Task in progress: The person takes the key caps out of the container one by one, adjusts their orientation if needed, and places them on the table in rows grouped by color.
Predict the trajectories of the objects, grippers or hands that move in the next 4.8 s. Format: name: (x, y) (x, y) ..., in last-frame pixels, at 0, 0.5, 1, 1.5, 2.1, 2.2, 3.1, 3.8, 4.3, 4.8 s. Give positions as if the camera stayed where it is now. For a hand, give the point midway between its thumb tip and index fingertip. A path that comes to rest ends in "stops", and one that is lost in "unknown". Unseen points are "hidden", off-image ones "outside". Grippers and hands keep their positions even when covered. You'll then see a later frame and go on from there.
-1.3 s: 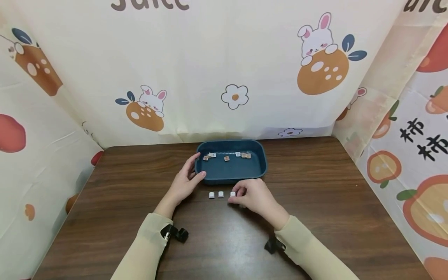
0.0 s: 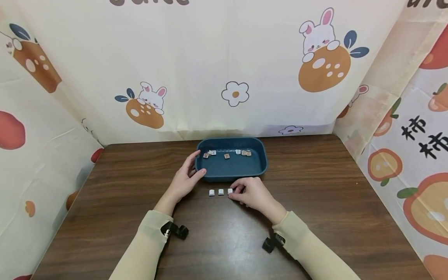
white keycap: (238, 152) (238, 152) (238, 152) (238, 152) (238, 152) (238, 152) (234, 156) (235, 156) (234, 156) (233, 160)
right hand: (229, 195) (230, 194) (231, 195) (236, 188) (242, 165) (242, 161) (236, 153) (232, 156) (232, 157) (230, 161)

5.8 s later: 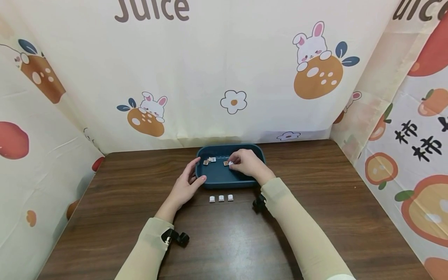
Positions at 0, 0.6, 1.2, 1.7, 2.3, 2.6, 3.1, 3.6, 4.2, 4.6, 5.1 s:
white keycap: (231, 163) (230, 163) (230, 158) (232, 163) (239, 176) (241, 178) (240, 179) (242, 182) (244, 196) (243, 200) (241, 199)
right hand: (228, 164) (228, 164) (228, 158) (230, 164) (237, 178) (240, 180) (239, 181) (241, 185) (244, 199) (242, 202) (240, 201)

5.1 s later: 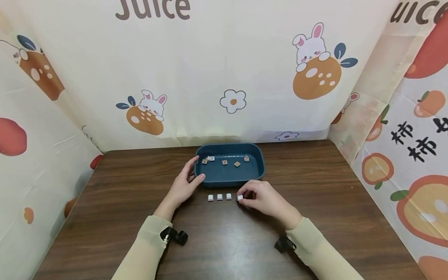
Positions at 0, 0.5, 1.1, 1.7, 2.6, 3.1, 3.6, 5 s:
right hand: (239, 200) (238, 198) (237, 197) (238, 197) (245, 192) (235, 168) (216, 157) (211, 163)

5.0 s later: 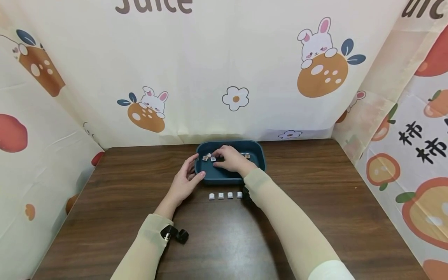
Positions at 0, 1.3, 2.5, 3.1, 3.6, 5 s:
white keycap: (214, 159) (220, 154) (250, 183) (253, 185) (252, 187) (250, 192)
right hand: (212, 161) (218, 155) (248, 187) (252, 188) (250, 191) (249, 195)

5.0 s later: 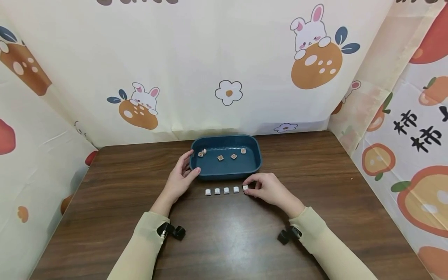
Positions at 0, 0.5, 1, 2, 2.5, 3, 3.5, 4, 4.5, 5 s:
right hand: (244, 190) (244, 190) (244, 191) (245, 192) (245, 192) (248, 190) (237, 170) (212, 150) (204, 148) (200, 154)

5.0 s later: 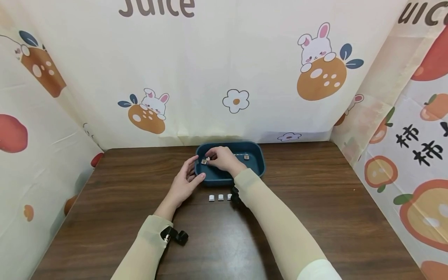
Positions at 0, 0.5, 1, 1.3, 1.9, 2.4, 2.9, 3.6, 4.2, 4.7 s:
pale pink keycap: (208, 159) (208, 159) (210, 157) (210, 157) (219, 158) (231, 162) (238, 169) (239, 172) (241, 173) (225, 194)
right hand: (205, 159) (205, 161) (207, 158) (208, 158) (216, 159) (228, 163) (235, 170) (237, 175) (239, 176) (223, 197)

